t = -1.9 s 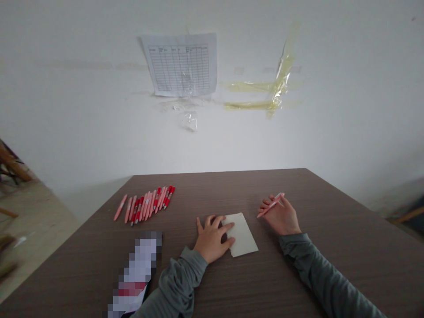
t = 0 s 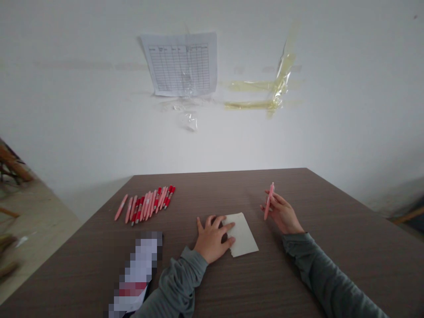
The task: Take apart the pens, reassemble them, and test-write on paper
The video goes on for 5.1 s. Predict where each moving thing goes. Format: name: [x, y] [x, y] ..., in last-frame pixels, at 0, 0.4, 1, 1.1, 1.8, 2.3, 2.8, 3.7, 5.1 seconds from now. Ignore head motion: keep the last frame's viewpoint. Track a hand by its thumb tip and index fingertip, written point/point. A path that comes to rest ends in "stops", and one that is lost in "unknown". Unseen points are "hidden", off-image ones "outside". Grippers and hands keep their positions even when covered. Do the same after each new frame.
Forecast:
pink pen: [269, 201] [275, 197] [280, 199] [280, 199] [280, 199] [280, 200] [282, 202] [287, 207] [287, 207]
small cream paper: [241, 234] [241, 234] [241, 234] [240, 235] [217, 226] [194, 219] [193, 218] [187, 215] [187, 215]
red pen with clear barrel: [169, 198] [169, 198] [169, 198] [169, 198] [169, 198] [169, 198] [169, 198] [169, 198] [174, 190]
left hand: [235, 240]/[235, 225] [234, 240]/[234, 225] [233, 240]/[234, 225] [233, 240]/[234, 225] [210, 229]/[217, 221] [185, 224]/[193, 215] [195, 218]/[198, 211] [192, 210]/[193, 206] [172, 197]/[168, 193]
right hand: [270, 198]/[267, 192] [273, 200]/[274, 197] [280, 200]/[279, 200] [280, 200]/[280, 200] [280, 200]/[282, 198] [280, 202]/[282, 198] [274, 201]/[275, 195] [249, 215]/[246, 205] [249, 214]/[246, 205]

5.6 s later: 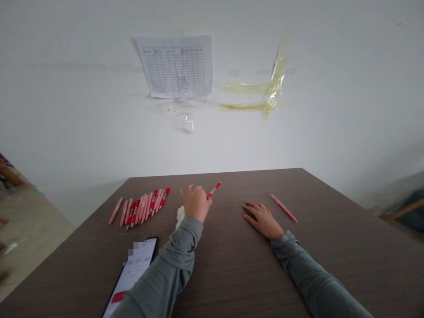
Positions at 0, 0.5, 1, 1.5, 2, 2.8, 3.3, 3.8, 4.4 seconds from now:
red pen with clear barrel: [213, 192] [223, 215] [225, 220] stops
left hand: [209, 199]/[207, 199] [218, 223]/[218, 223] [215, 231]/[216, 229] [214, 230]/[215, 231] [212, 227]/[213, 227] [211, 224]/[212, 226] stops
right hand: [246, 216]/[243, 207] [244, 217]/[241, 208] [242, 217]/[237, 206] [236, 217]/[232, 216] [235, 216]/[232, 216] [236, 219]/[234, 220] [236, 220]/[234, 219] stops

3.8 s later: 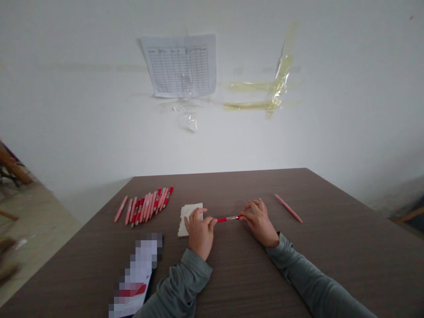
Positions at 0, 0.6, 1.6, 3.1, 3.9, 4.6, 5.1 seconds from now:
red pen with clear barrel: [229, 219] [230, 218] [229, 219] [229, 218] [232, 216] [236, 213] [238, 211]
left hand: [214, 220]/[215, 222] [213, 222]/[215, 222] [212, 221]/[213, 222] [211, 222]/[214, 222] [209, 218]/[210, 219] [208, 220]/[208, 221] [206, 226]/[209, 224]
right hand: [241, 217]/[239, 216] [242, 216]/[239, 215] [242, 216]/[239, 215] [242, 216]/[239, 215] [244, 214]/[241, 214] [247, 212]/[244, 211] [250, 210]/[247, 210]

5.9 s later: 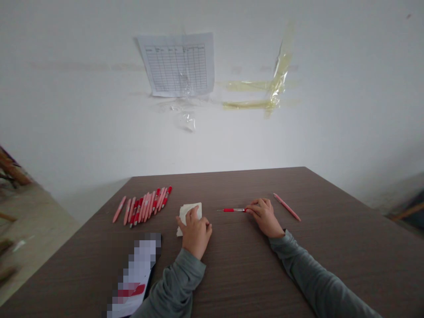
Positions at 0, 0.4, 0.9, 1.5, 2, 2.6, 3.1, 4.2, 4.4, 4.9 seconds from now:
left hand: [208, 225]/[208, 226] [208, 223]/[207, 226] [210, 223]/[208, 226] [210, 220]/[208, 221] [213, 223]/[213, 218] [212, 222]/[215, 221] [211, 222]/[212, 222] stops

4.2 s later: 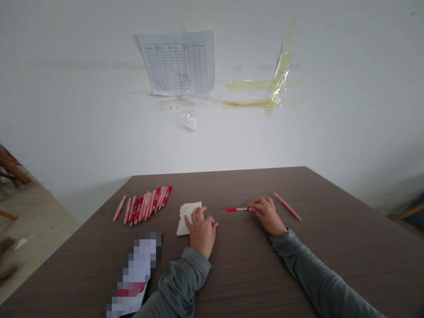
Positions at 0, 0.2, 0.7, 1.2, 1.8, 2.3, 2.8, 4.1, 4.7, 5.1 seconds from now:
left hand: [215, 225]/[214, 226] [214, 225]/[214, 226] [215, 224]/[214, 224] [217, 223]/[218, 218] [215, 221]/[218, 221] [209, 218]/[211, 218] [205, 217]/[207, 217] [217, 230]/[216, 231] [218, 227]/[216, 227] [220, 224]/[220, 218]

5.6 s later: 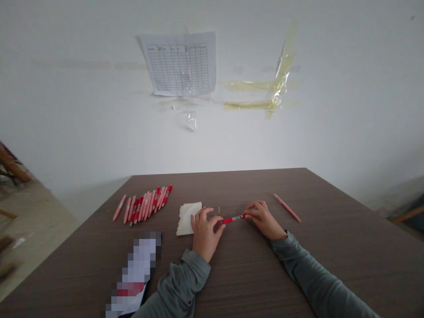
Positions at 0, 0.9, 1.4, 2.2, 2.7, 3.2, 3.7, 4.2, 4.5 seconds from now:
red pen with clear barrel: [235, 218] [239, 213] [242, 208] [241, 209] [242, 210] [238, 214] stops
right hand: [246, 215]/[242, 215] [251, 211]/[248, 211] [253, 207]/[250, 208] [252, 207]/[249, 208] [252, 209]/[248, 209] [249, 213]/[246, 212] stops

